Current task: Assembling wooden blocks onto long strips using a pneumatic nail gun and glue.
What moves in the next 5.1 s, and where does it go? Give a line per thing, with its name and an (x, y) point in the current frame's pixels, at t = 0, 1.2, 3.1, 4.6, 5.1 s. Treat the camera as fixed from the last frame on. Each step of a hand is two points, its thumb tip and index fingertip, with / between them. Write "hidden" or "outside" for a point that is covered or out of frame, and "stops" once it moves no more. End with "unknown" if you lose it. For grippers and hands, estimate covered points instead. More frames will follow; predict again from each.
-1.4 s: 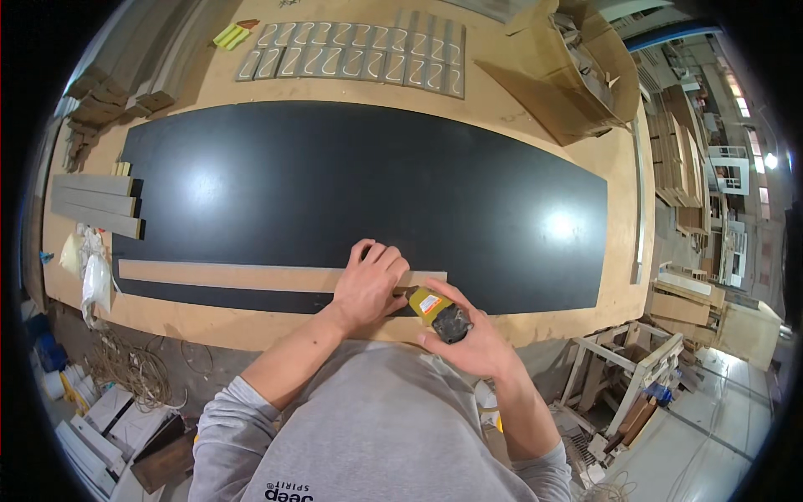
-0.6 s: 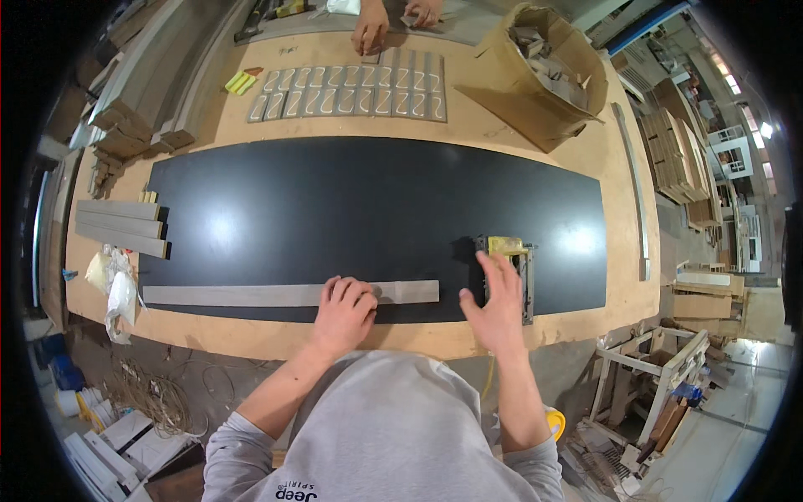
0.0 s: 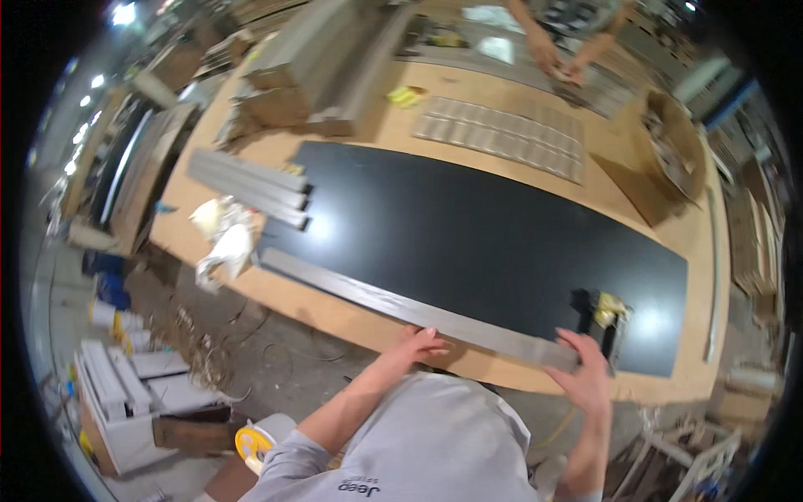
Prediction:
long grey wooden strip: (408, 310) (443, 273) (466, 299) (474, 306) (473, 307)
small glued wooden block: (571, 169) (571, 169) hidden (581, 327) (580, 328)
left hand: (431, 330)/(438, 320) (419, 289)/(426, 263) (462, 312)/(465, 280) (526, 332)/(539, 308) (524, 334)/(537, 312)
right hand: (550, 374)/(560, 332) (586, 339)/(607, 325) unknown

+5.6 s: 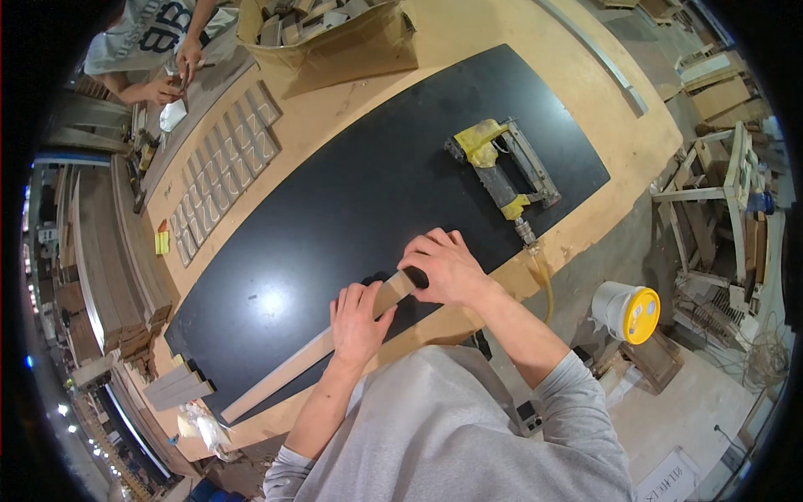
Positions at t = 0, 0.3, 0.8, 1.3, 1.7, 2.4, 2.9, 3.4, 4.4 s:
yellow pneumatic nail gun: (503, 166) (503, 166) (499, 159) (494, 232) (437, 277) (445, 292) (412, 306) (410, 305) (446, 235)
long grey wooden strip: (319, 348) (318, 347) (315, 350) (312, 357) stops
left hand: (391, 311)/(379, 283) (389, 311)/(378, 284) (393, 308)/(379, 282) (404, 307)/(391, 281) (407, 304)/(395, 280) (407, 306)/(394, 279) (396, 312)/(378, 293) (398, 313)/(382, 297) (380, 322)/(359, 298)
right hand: (422, 291)/(406, 269) (412, 299)/(403, 268) (478, 187)/(490, 147) (495, 252)/(464, 185) (436, 305)/(411, 260) (440, 322)/(417, 270) (409, 337)/(384, 283) (401, 336)/(377, 283) (427, 277)/(420, 212)

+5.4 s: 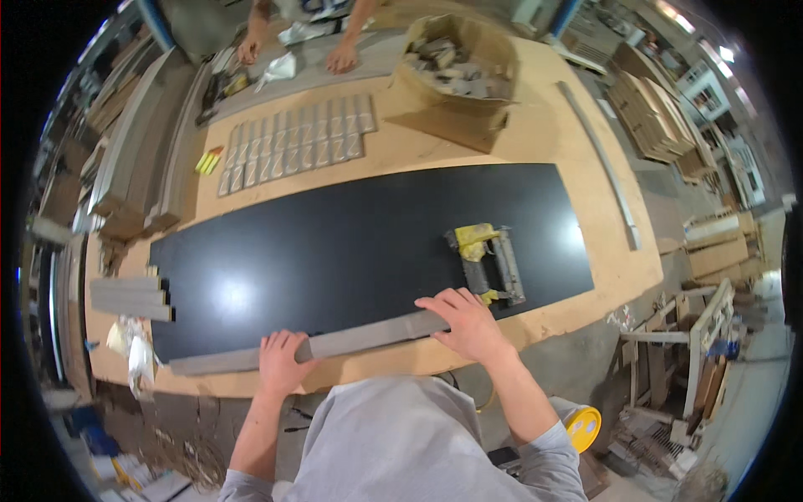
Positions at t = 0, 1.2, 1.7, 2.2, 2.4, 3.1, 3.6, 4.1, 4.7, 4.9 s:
long grey wooden strip: (314, 348) (591, 223) (589, 160) (615, 154) (612, 154) (613, 160) (614, 158) (621, 158) stops
long grey wooden strip: (604, 161) (604, 161) (604, 161) (604, 161) (604, 161) (609, 163) (612, 160) (622, 159) (622, 151) (626, 153)
left hand: (316, 361)/(305, 338) (406, 314)/(403, 288) (398, 322)/(394, 296) (398, 328)/(391, 303) unknown
right hand: (438, 337)/(423, 302) (570, 318)/(579, 313) (596, 238)/(600, 228) (621, 229)/(628, 217) (620, 234)/(626, 221) (620, 250)/(632, 237) (620, 245)/(632, 232) (627, 244)/(640, 231) (629, 237)/(642, 224) (631, 239)/(646, 227)

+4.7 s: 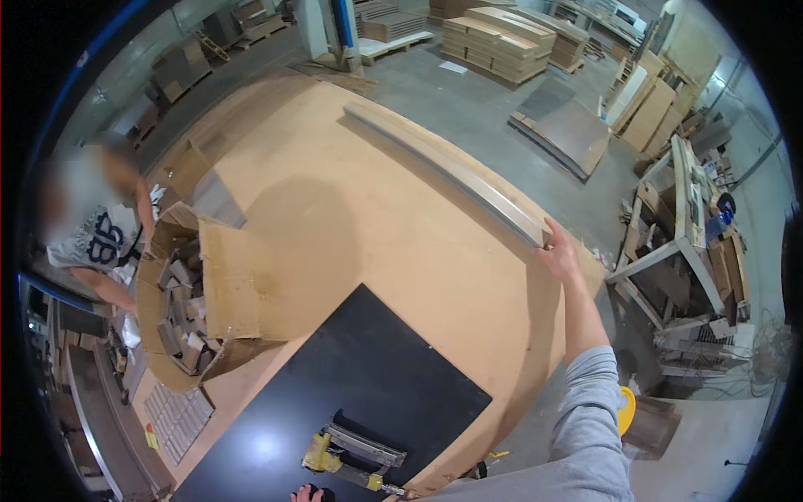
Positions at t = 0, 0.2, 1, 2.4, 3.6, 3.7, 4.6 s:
left hand: outside/(320, 489) (338, 501)/(319, 488) (349, 494)/(332, 481) outside outside stops
right hand: (535, 252)/(546, 218) (539, 252)/(552, 219) (490, 388)/(489, 390) outside (306, 493)/(289, 479) (305, 489)/(289, 475) (239, 402)/(235, 375)

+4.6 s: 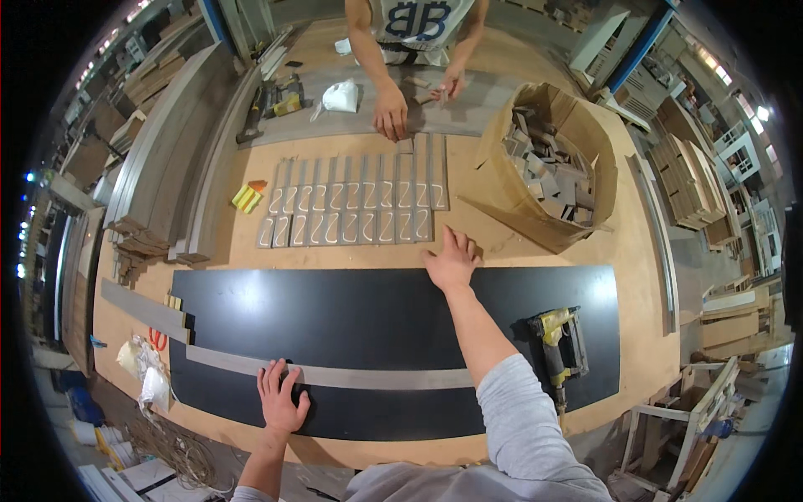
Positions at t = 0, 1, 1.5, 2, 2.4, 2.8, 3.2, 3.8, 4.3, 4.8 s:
long grey wooden strip: (326, 376) (300, 383) (286, 453) (286, 453) (332, 441) (365, 456) (378, 453) (374, 448) (378, 447) (384, 438)
small glued wooden block: (424, 226) (417, 332) (395, 372) (395, 423) (504, 394) (462, 404) (448, 410) stops
left hand: (303, 395)/(296, 371) (306, 394)/(300, 371) (341, 370)/(348, 356) (386, 384)/(387, 394) (417, 387)/(414, 361) (414, 400)/(414, 376) (405, 412)/(412, 387) (401, 411)/(402, 390) (410, 412)/(418, 389) (409, 410)/(415, 388)
right hand: (425, 253)/(444, 230) (438, 351)/(426, 303) (415, 378)/(418, 356) (414, 429)/(416, 410) (506, 404)/(519, 385) (474, 405)/(478, 383) (443, 411)/(446, 389) (441, 410)/(443, 392) stops

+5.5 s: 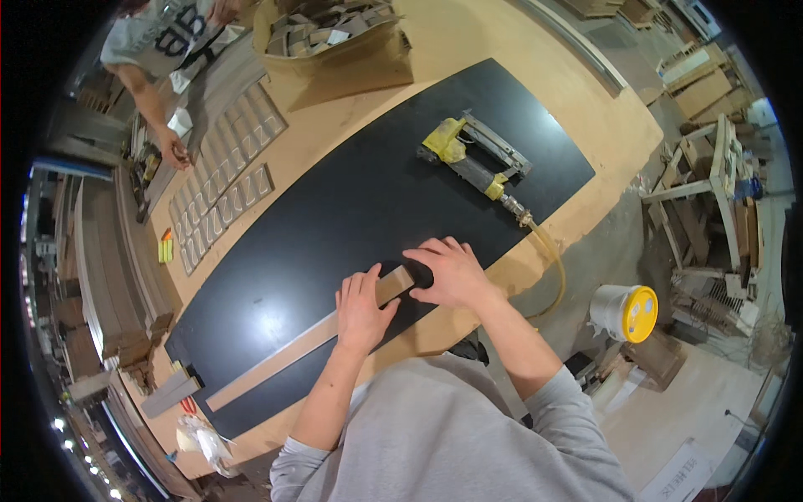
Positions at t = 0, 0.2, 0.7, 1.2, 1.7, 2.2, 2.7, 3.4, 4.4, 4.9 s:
yellow pneumatic nail gun: (474, 153) (474, 153) (474, 153) (474, 153) (457, 163) (441, 269) (431, 271) (437, 285) (393, 295) (408, 300)
long grey wooden strip: (310, 339) (317, 337) (319, 336) (300, 339) (256, 367) (246, 363) (244, 370) (244, 368) (229, 370) (230, 371)
right hand: (416, 287)/(412, 262) (408, 294)/(412, 277) (407, 289)/(410, 281) (420, 267)/(422, 256) (461, 177)/(453, 127) (441, 287)/(420, 247) (430, 289)/(411, 249) (436, 307)/(419, 262) (396, 322)/(381, 275) (413, 325)/(391, 278)

